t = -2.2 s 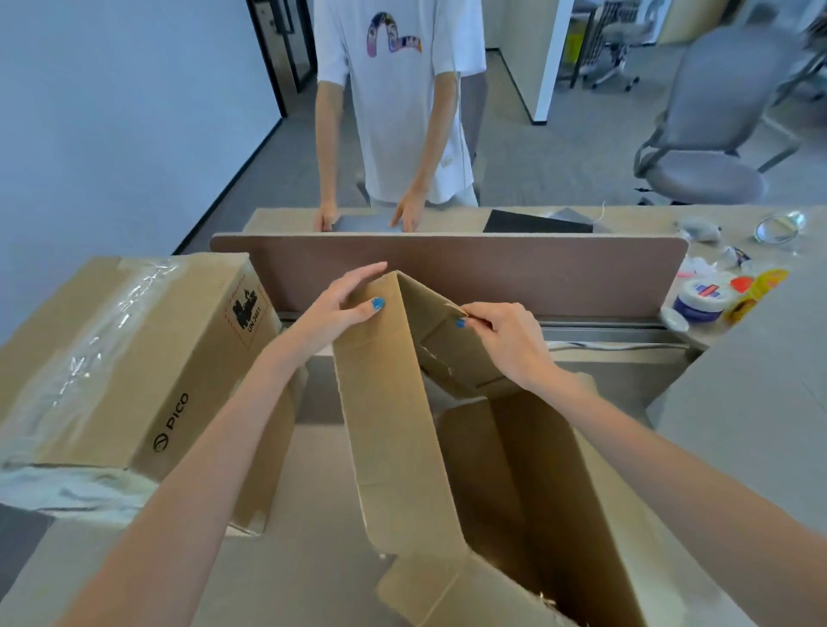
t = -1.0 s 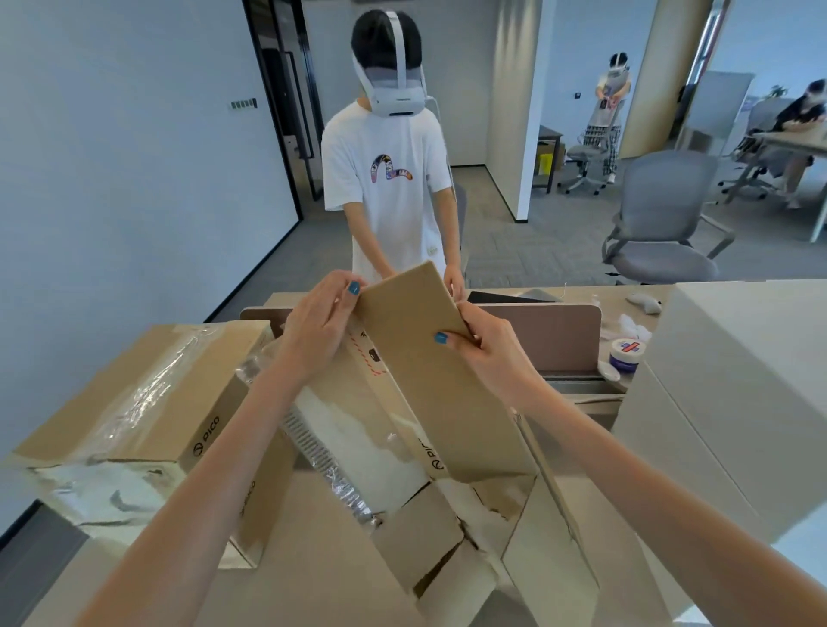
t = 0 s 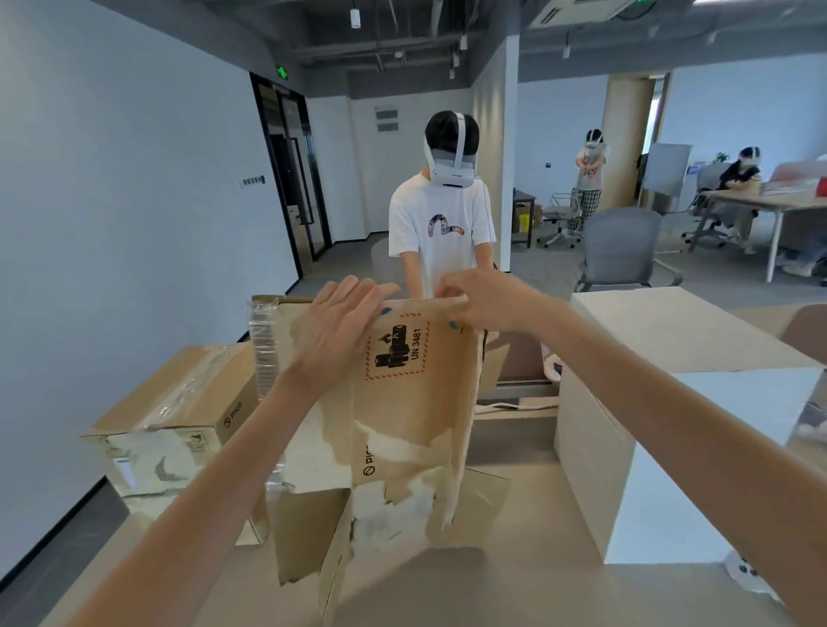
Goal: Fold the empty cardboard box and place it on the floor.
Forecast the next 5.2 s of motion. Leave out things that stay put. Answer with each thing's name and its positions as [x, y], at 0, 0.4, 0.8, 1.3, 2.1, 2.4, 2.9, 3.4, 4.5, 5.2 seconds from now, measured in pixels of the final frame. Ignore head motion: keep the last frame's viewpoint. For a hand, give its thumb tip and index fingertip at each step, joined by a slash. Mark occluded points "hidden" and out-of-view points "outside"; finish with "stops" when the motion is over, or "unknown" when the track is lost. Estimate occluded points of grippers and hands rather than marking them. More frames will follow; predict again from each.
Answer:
empty cardboard box with open flaps: [381, 440] [371, 460] [384, 510] [386, 550] [393, 515] [395, 530] [392, 536] [393, 534] [391, 533] [391, 523]
left hand: [382, 303]/[392, 288] [360, 286]/[370, 279] [324, 272]/[343, 272] [345, 371]/[360, 377] [376, 415]/[382, 414] [380, 440]/[388, 430] [376, 487]/[377, 466] [380, 479]/[379, 460] [363, 546]/[360, 518] [353, 545]/[358, 518]
right hand: [451, 307]/[436, 302] [465, 307]/[470, 305] [431, 291]/[451, 302] [417, 379]/[430, 390] [417, 417]/[424, 413] [422, 440]/[425, 427] [411, 486]/[424, 468] [412, 486]/[427, 466] [418, 548]/[431, 519] [419, 549]/[430, 521]

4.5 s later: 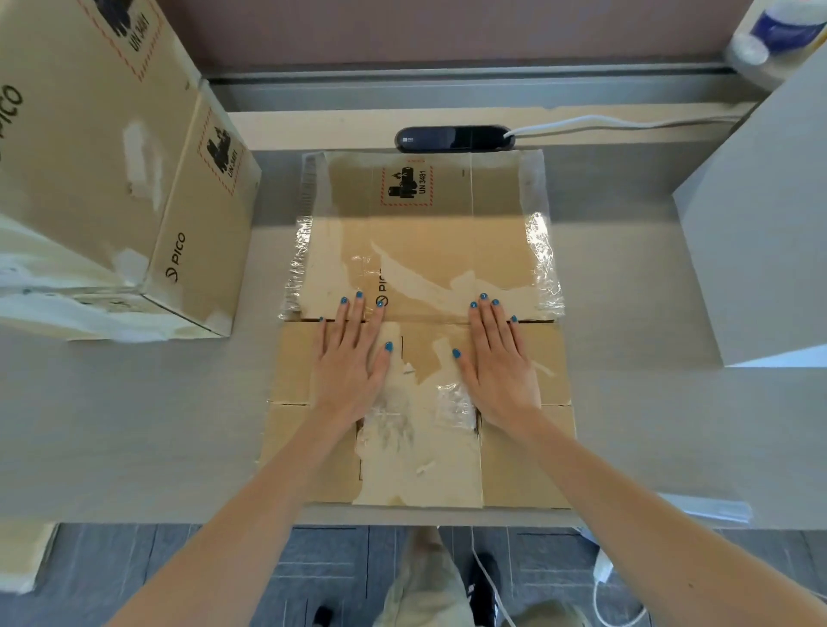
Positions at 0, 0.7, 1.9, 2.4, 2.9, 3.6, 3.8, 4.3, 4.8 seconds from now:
empty cardboard box with open flaps: [423, 326] [424, 316] [422, 315] [424, 315] [458, 390] outside outside outside outside
left hand: [382, 343]/[373, 304] [370, 349]/[371, 306] [315, 297]/[277, 302] [308, 281]/[293, 275] [296, 376]/[268, 366] outside unknown
right hand: [463, 346]/[482, 306] [468, 351]/[482, 311] [519, 322]/[571, 322] [547, 288]/[552, 289] [615, 352]/[626, 359] outside outside outside outside

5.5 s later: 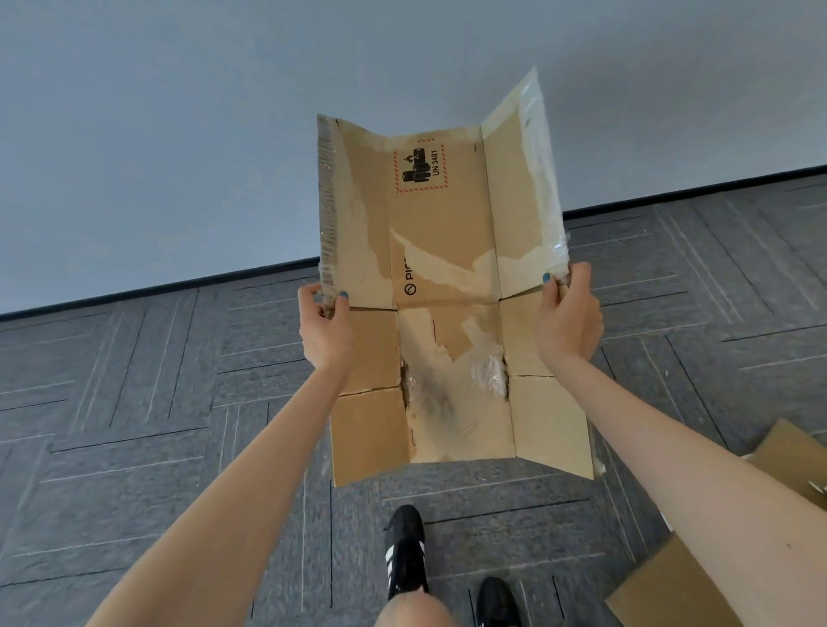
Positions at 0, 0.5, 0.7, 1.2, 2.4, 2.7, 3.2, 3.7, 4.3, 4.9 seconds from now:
empty cardboard box with open flaps: [448, 304] [434, 309] [428, 310] [440, 312] [432, 317] [426, 319] [442, 319] [441, 319] [437, 316] [434, 305]
left hand: [337, 296]/[326, 291] [364, 307]/[358, 306] [366, 306]/[360, 306] [379, 313]/[368, 311] [377, 308]/[371, 307] [368, 304]/[364, 303] [388, 309]/[373, 307] [421, 353]/[420, 333] [432, 367]/[431, 343] [496, 317]/[491, 320]
right hand: [559, 277]/[565, 286] [486, 288]/[491, 292] [478, 288]/[482, 292] [487, 295]/[498, 291] [482, 311]/[490, 304] [478, 310]/[482, 306] [489, 316]/[499, 309] [448, 355]/[455, 328] [443, 366]/[444, 339] [555, 330]/[555, 331]

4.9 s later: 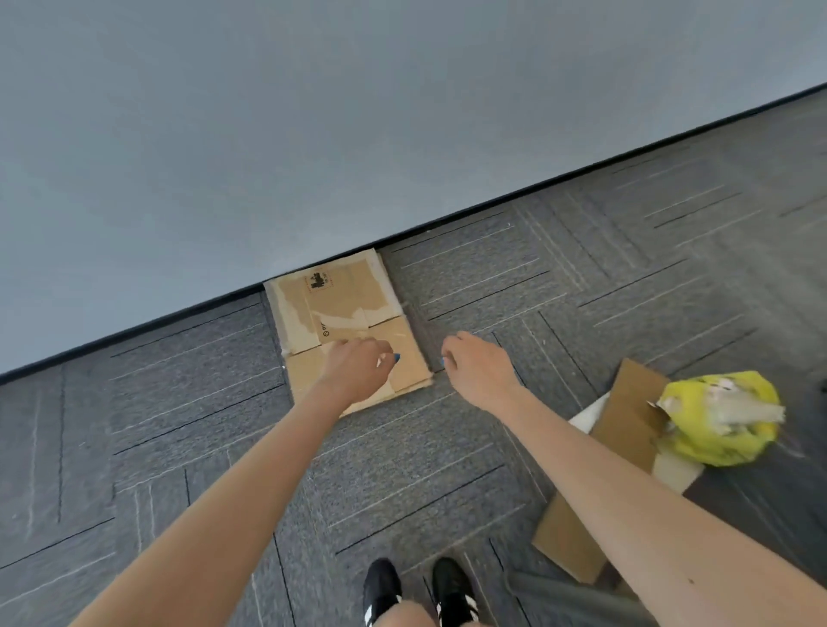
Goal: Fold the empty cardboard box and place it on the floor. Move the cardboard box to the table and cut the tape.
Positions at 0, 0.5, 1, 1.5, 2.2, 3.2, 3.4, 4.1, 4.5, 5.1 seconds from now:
left hand: [393, 348]/[391, 349] [662, 451]/[639, 442] unknown
right hand: [444, 350]/[445, 349] outside unknown

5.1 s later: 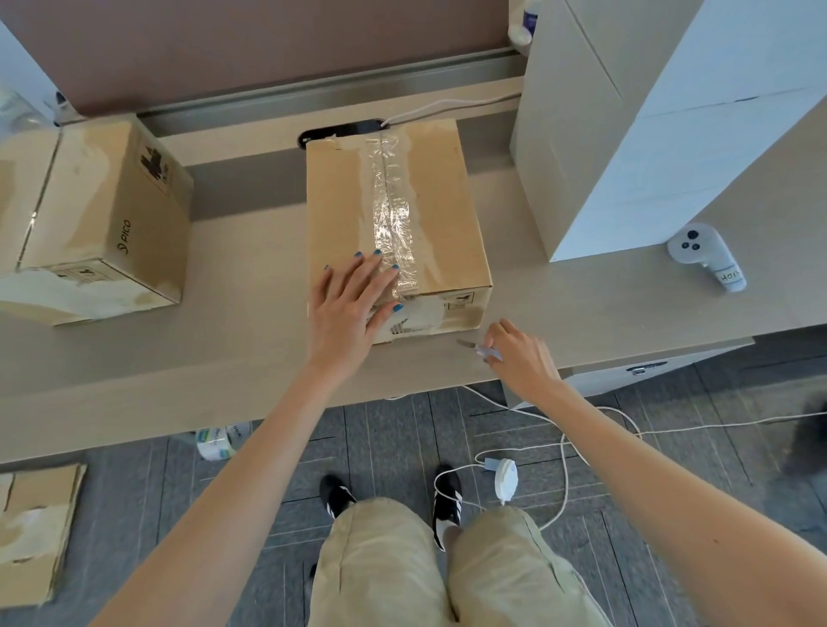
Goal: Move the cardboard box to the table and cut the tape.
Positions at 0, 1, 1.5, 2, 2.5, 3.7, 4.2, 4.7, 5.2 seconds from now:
cardboard box sealed with clear tape: [394, 226] [393, 229] [392, 231] [393, 231] [393, 227] [400, 234] [380, 249] stops
small white utility knife: [487, 352] [416, 322] [397, 319] [399, 318] [444, 316] [379, 102] [395, 107] stops
left hand: [390, 299]/[388, 268] [360, 304]/[361, 271] [366, 295]/[365, 270] [366, 296]/[365, 270] [365, 299]/[364, 272] [363, 142]/[352, 139] [367, 154]/[359, 146] stops
right hand: [488, 353]/[491, 343] [420, 315]/[425, 313] [425, 326]/[420, 326] [423, 326]/[426, 321] [454, 312]/[457, 310] [388, 116]/[395, 113] [408, 113]/[407, 122] [405, 112]/[398, 124] [411, 124]/[402, 123]

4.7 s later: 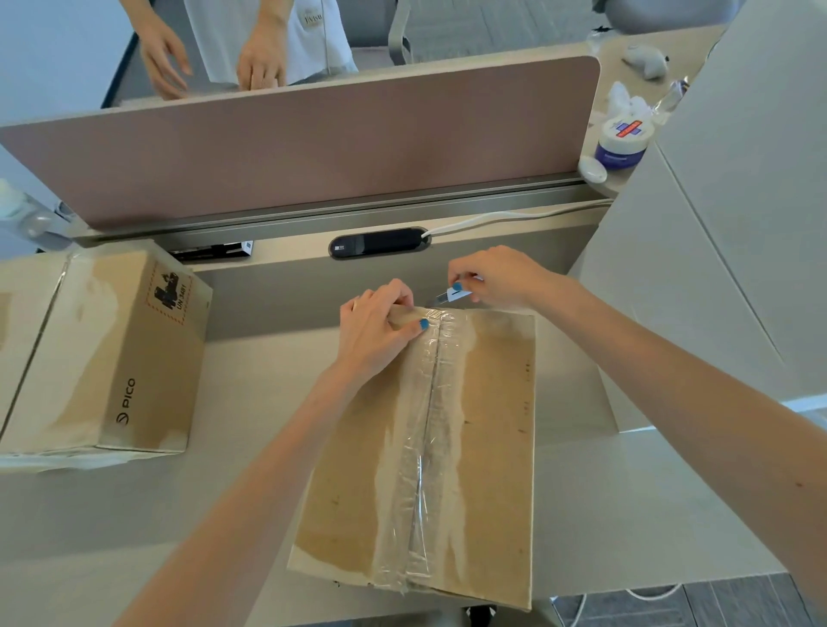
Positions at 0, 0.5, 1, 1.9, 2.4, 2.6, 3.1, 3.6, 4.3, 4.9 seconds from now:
cardboard box sealed with clear tape: [426, 446] [425, 447] [425, 449] [425, 450] [422, 451] [423, 447] [440, 380] stops
small white utility knife: [455, 293] [456, 291] [474, 289] [472, 293] [486, 297] [462, 280] [423, 267] [407, 265] [401, 266] [407, 273]
left hand: [422, 320]/[408, 309] [420, 320]/[408, 310] [421, 315]/[415, 306] [419, 315]/[417, 311] [415, 309]/[416, 309] [415, 306]/[418, 305] [381, 262]/[379, 263] stops
right hand: [465, 274]/[454, 283] [470, 286]/[461, 287] [489, 271]/[481, 278] [484, 289]/[466, 282] [506, 290]/[493, 286] [486, 274]/[472, 270] [431, 259]/[440, 267] [423, 260]/[423, 265] [418, 270]/[410, 263] [428, 275]/[416, 266]

